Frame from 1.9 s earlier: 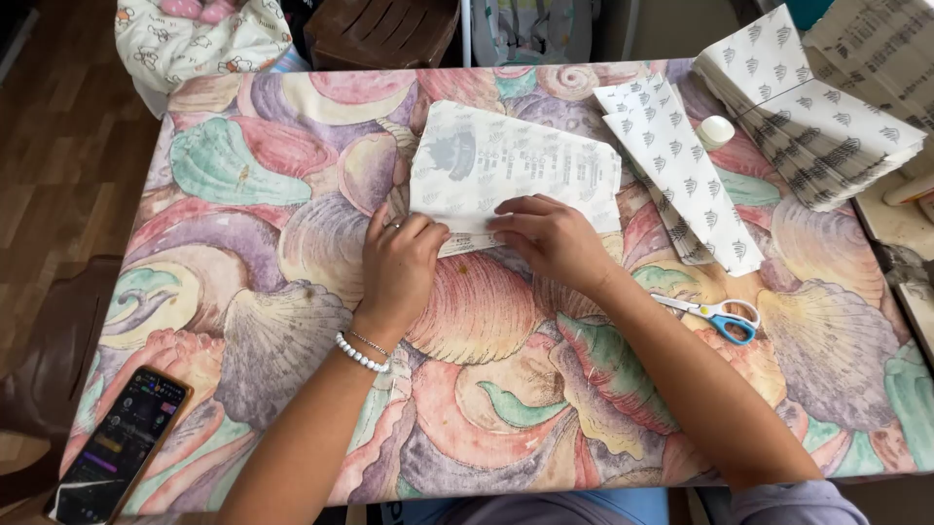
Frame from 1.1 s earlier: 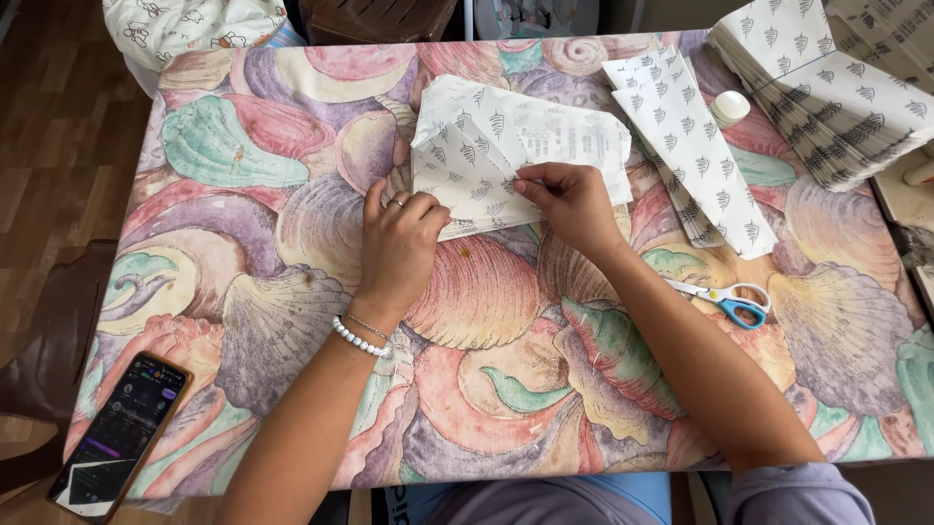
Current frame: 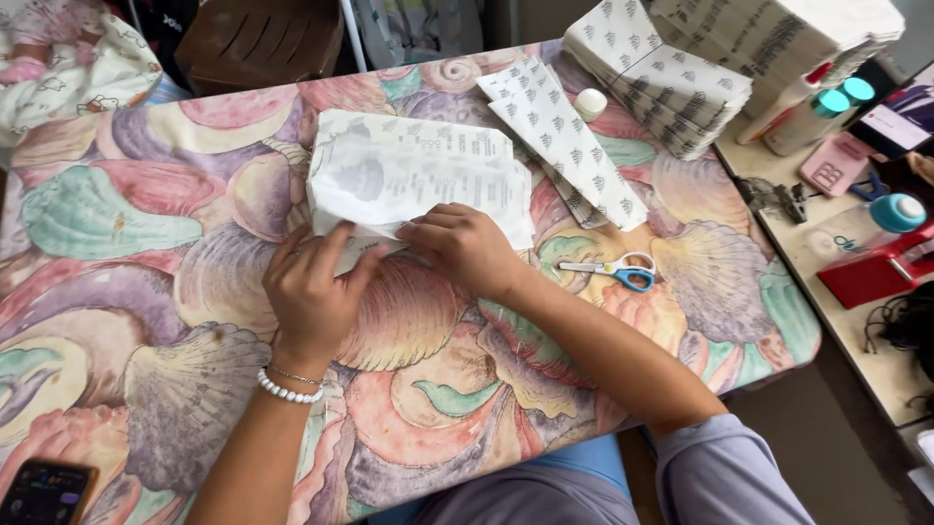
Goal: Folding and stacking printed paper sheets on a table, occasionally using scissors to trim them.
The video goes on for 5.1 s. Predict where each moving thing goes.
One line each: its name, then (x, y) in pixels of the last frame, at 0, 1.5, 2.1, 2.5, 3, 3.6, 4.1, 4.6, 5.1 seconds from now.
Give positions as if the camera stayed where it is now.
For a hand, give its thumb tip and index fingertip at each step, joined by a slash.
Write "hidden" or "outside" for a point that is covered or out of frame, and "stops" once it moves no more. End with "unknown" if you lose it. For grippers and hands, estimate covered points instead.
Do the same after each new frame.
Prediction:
white fern-printed paper sheet: (416, 178) (470, 349) (483, 350) (484, 350) (437, 429) (471, 398) (474, 407) stops
blue and white scissors: (610, 268) (610, 268) (610, 268) (610, 268) (610, 268) (611, 268) (579, 294) (536, 321) (524, 317)
left hand: (387, 246)/(354, 219) (367, 388)/(360, 369) (366, 392)/(370, 379) (382, 382)/(364, 375) (397, 376)/(385, 353) (467, 336)/(460, 300) (475, 351)/(469, 314) (476, 356)/(478, 279) (476, 354)/(481, 280)
right hand: (406, 240)/(399, 235) (571, 350)/(602, 296) (581, 346)/(651, 290) (582, 346)/(644, 291) (678, 354)/(681, 310) (635, 275)/(607, 250) (608, 309)/(567, 275) (556, 328)/(517, 322) (545, 322)/(506, 315)

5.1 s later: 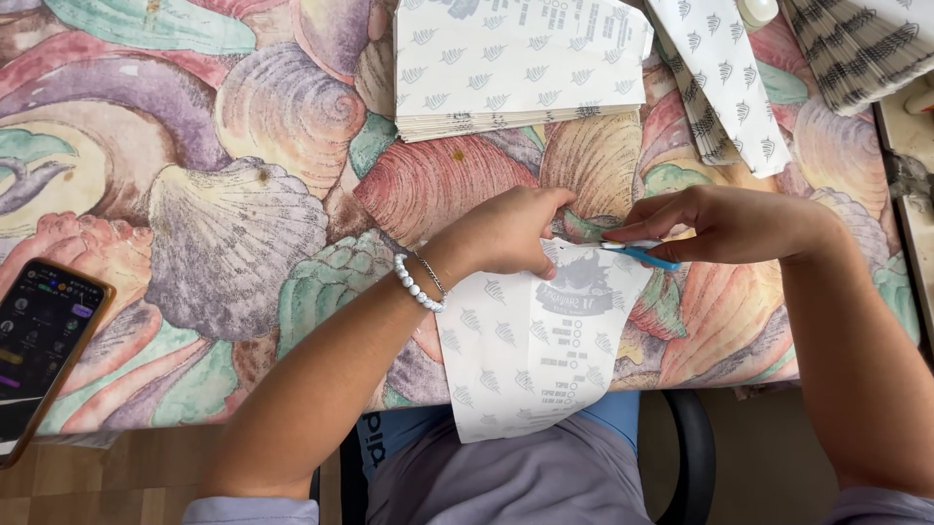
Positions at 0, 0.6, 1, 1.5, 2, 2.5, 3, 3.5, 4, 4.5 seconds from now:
blue and white scissors: (625, 249) (621, 248) (616, 246) (614, 247) (615, 248) (618, 249) (620, 248) (661, 248) (650, 254) (650, 255)
left hand: (550, 279)/(573, 197) (551, 279)/(572, 196) (550, 280)/(577, 198) (553, 281)/(577, 197) (552, 282)/(578, 198) (554, 280)/(582, 200) (553, 282)/(582, 201) (549, 280)/(566, 263) (545, 281)/(557, 266) (545, 280)/(554, 267)
right hand: (650, 261)/(601, 243) (647, 255)/(602, 241) (638, 255)/(596, 244) (637, 258)/(593, 244) (640, 257)/(593, 245) (642, 253)/(592, 244) (640, 256)/(594, 244) (690, 257)/(637, 243) (674, 261)/(625, 253) (671, 264)/(625, 253)

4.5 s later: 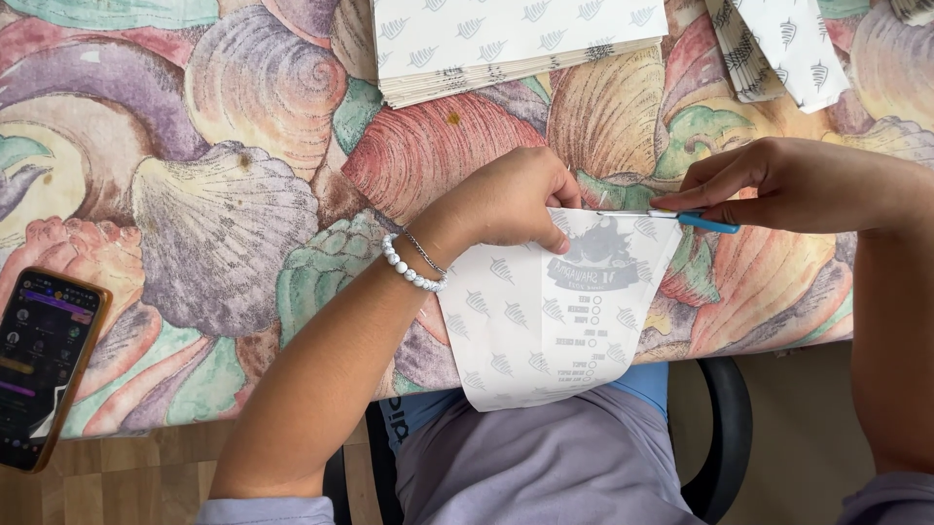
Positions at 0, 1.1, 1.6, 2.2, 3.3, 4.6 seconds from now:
white fern-printed paper sheet: (550, 309) (551, 309) (552, 310) (553, 309) (617, 207) (636, 215)
blue and white scissors: (676, 216) (659, 211) (652, 212) (660, 195) (743, 173) (743, 173)
left hand: (558, 251)/(568, 236) (562, 251)/(596, 213) (563, 252)/(596, 219) (558, 249)/(596, 216) (502, 236)/(497, 204) (506, 246)/(514, 237)
right hand: (701, 224)/(647, 215) (690, 219)/(632, 212) (679, 222)/(623, 214) (694, 204)/(641, 189) (692, 238)/(760, 167) (709, 232)/(759, 179)

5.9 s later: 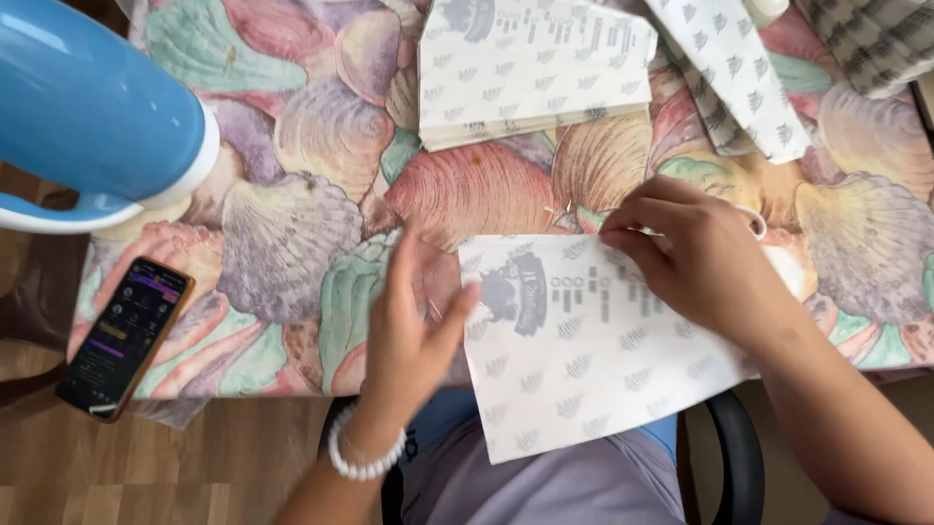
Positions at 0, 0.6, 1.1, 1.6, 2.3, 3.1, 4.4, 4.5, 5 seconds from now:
white fern-printed paper sheet: (601, 332) (577, 314) (583, 323) (572, 317) (567, 326) (584, 320) (590, 319) stops
left hand: (476, 292)/(414, 220) (482, 225)/(490, 225) (490, 231)/(488, 243) (490, 237)/(486, 249) (410, 216)/(438, 215) (486, 235)/(486, 236) (460, 254)/(504, 229) (481, 270)/(522, 230) (512, 273)/(524, 242)
right hand: (617, 231)/(608, 236) (580, 233)/(579, 230) (592, 249)/(593, 253) (578, 245)/(546, 238) (582, 244)/(523, 237) (578, 251)/(543, 245) (580, 241)/(520, 234) (573, 248)/(531, 246) (667, 242)/(654, 239)

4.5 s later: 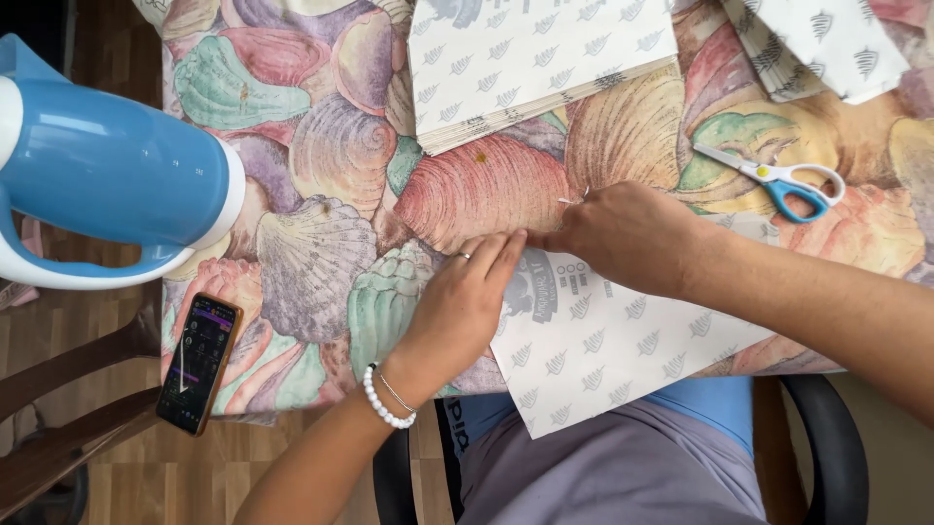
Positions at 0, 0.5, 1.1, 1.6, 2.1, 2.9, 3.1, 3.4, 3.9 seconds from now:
left hand: (489, 276)/(526, 230) (522, 275)/(534, 239) (518, 284)/(559, 229) (529, 281)/(566, 229) (564, 270)/(584, 234) (588, 281)/(629, 226) (587, 278)/(628, 226) (590, 279)/(638, 225) (594, 275)/(640, 225)
right hand: (589, 240)/(543, 241) (702, 219)/(688, 216) (748, 232)/(735, 252) (733, 233)/(741, 260) (730, 239)/(727, 248) (725, 244)/(668, 222) (716, 243)/(693, 227) (797, 231)/(742, 227) (796, 258)/(738, 222)

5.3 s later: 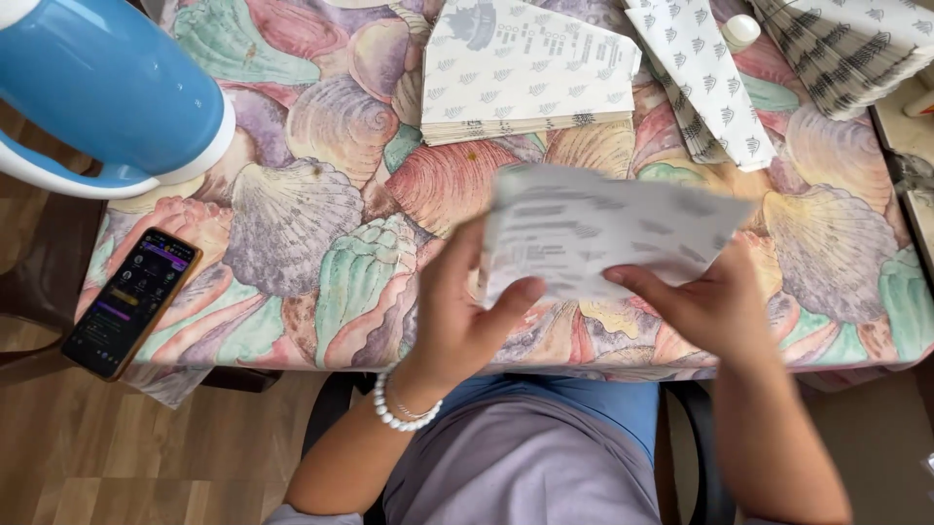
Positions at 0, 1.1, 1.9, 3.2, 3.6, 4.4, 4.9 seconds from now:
white fern-printed paper sheet: (606, 233) (578, 249) (611, 257) (604, 257) stops
left hand: (537, 279)/(516, 218) (479, 234)/(484, 228) (495, 310)/(499, 302) (479, 316)/(491, 311) (482, 313)/(489, 313) (479, 317)/(492, 311) (493, 311)/(499, 303)
right hand: (617, 276)/(632, 255) (526, 368)/(516, 327) (522, 351)/(517, 324) (581, 296)/(576, 306) (619, 297)/(608, 291) (591, 306)/(576, 297) (600, 292)/(588, 302)

